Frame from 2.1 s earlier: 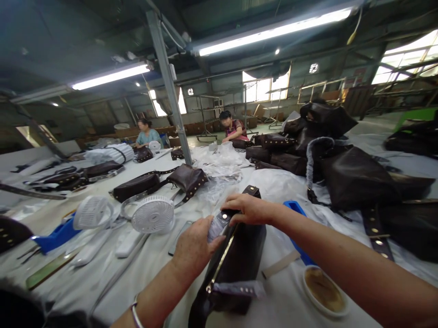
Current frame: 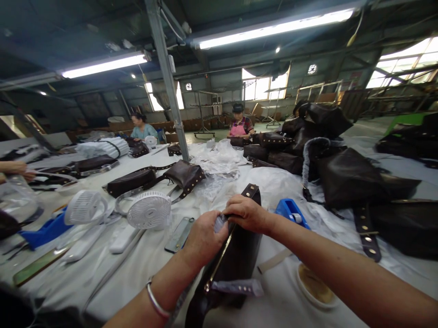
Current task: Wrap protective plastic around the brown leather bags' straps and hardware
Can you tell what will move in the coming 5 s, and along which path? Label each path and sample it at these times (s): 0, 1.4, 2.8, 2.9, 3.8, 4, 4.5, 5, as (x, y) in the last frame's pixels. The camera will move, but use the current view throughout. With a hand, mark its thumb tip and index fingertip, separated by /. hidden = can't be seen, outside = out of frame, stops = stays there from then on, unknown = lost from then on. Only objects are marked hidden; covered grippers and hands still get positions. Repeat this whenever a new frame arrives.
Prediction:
brown leather bag with studded strap: (233, 261) (235, 254) (235, 260) (236, 258) (236, 257) (237, 258) (237, 256) (237, 253)
long clear plastic strap sleeve: (219, 223) (228, 219) (235, 202) (236, 200) (242, 201) (245, 199) stops
left hand: (225, 223)/(225, 221) (224, 238)/(219, 223) unknown
right hand: (227, 218)/(223, 218) (241, 198)/(241, 200) (237, 196)/(237, 201) (237, 195)/(238, 201) (245, 193)/(244, 197) (246, 193)/(244, 196) (247, 190)/(245, 192) (249, 190)/(248, 193)

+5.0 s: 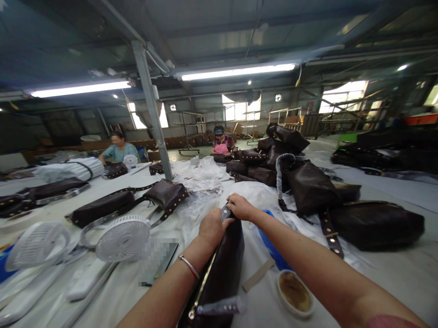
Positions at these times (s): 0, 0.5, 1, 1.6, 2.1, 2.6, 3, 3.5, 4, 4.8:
left hand: (230, 219)/(223, 217) (232, 213)/(228, 212) (229, 211)/(226, 213) (229, 211)/(226, 212) (228, 222)/(220, 215) (226, 223)/(219, 224) (228, 213)/(226, 216) (229, 214)/(226, 216) (226, 210)/(224, 210) (228, 213)/(225, 212)
right hand: (228, 205)/(228, 209) (229, 206)/(228, 211) (231, 203)/(230, 207) (231, 204)/(231, 209) (235, 203)/(234, 208) (232, 204)/(231, 208) (231, 204)/(231, 208) (232, 203)/(232, 208) (237, 202)/(234, 205) (230, 213)/(223, 210)

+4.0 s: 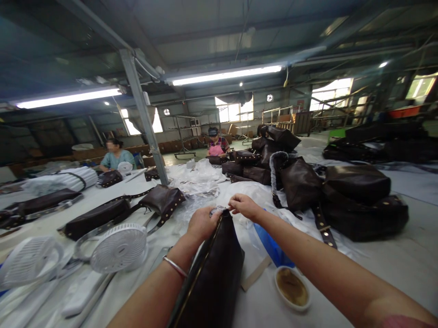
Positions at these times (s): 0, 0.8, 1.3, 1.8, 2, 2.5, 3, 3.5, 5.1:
brown leather bag with studded strap: (215, 273) (216, 279) (215, 267) (209, 283) (208, 285) outside outside outside outside
long clear plastic strap sleeve: (218, 211) (218, 212) (214, 213) (189, 243) (171, 263) (152, 261) (177, 257) (188, 274) (185, 257)
left hand: (220, 212)/(218, 212) (222, 215)/(219, 214) (219, 219)/(217, 218) (169, 271)/(168, 277) (123, 319)/(131, 323) (119, 298)/(127, 299) (128, 327)/(141, 324) outside outside
right hand: (231, 203)/(228, 206) (224, 214)/(217, 212) (222, 213)/(217, 210) (227, 207)/(222, 209) (229, 207)/(223, 208) (193, 235)/(187, 207) (205, 211)/(198, 203) (218, 208)/(215, 202) (156, 317)/(133, 309)

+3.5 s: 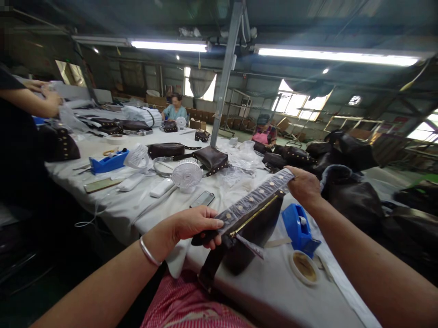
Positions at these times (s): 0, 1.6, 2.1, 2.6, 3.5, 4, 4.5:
brown leather bag with studded strap: (251, 231) (268, 238) (254, 228) (256, 230) (258, 222) (271, 225) (282, 225)
long clear plastic strap sleeve: (250, 203) (243, 193) (181, 181) (217, 176) (204, 201) stops
left hand: (225, 225)/(221, 234) (244, 223)/(236, 237) unknown
right hand: (287, 174)/(283, 170) (251, 204)/(240, 195) (302, 170)/(293, 163) (282, 200)/(281, 198) (267, 249)/(267, 236) (286, 241)/(276, 237) (282, 229)/(275, 244)

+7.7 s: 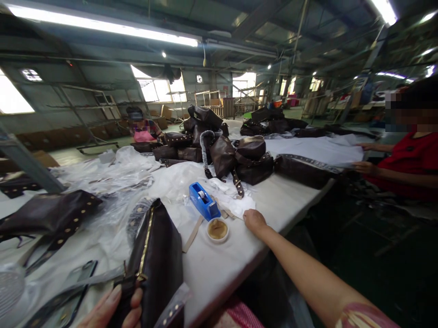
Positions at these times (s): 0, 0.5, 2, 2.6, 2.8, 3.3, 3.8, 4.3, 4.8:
brown leather bag with studded strap: hidden (137, 285) outside outside outside outside outside outside outside
small clear plastic buckle sleeve: (244, 210) (224, 212) (135, 258) (118, 282) (103, 280) (105, 281) (75, 304) (95, 288) (80, 300)
right hand: (242, 219)/(245, 216) (227, 206)/(227, 212) (134, 251)/(143, 256) (116, 271)/(125, 280) (104, 283)/(113, 293) (89, 305)/(94, 312) (67, 327)/outside (81, 315)/(104, 316) outside

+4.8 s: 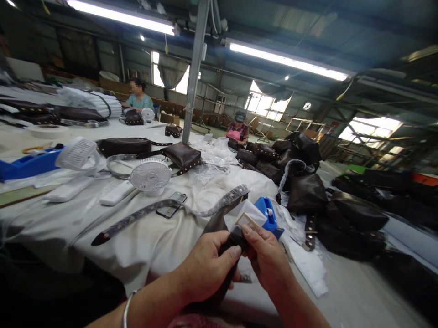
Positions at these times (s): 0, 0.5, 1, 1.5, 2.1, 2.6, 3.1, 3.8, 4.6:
brown leather bag with studded strap: (223, 232) (220, 244) (222, 245) (224, 243) (224, 249) (224, 245) (225, 231) (221, 230) (227, 231)
small clear plastic buckle sleeve: (249, 216) (236, 217) (230, 218) (231, 217) (231, 222) (227, 229) (232, 219) (230, 221) (234, 244)
left hand: (242, 248)/(242, 256) (236, 241)/(237, 234) (236, 243)/(233, 256) (233, 246)/(229, 259) (231, 234)/(230, 244) (225, 259)/(219, 273) (226, 252)/(223, 267) (221, 248)/(216, 260) (222, 267)/(223, 269)
right hand: (244, 227)/(242, 239) (251, 228)/(250, 225) (243, 238)/(238, 236) (244, 237)/(237, 240) (240, 244)/(237, 256) (239, 242)/(235, 250) (236, 246)/(232, 254) (232, 252)/(230, 263) (232, 297)/(225, 296)

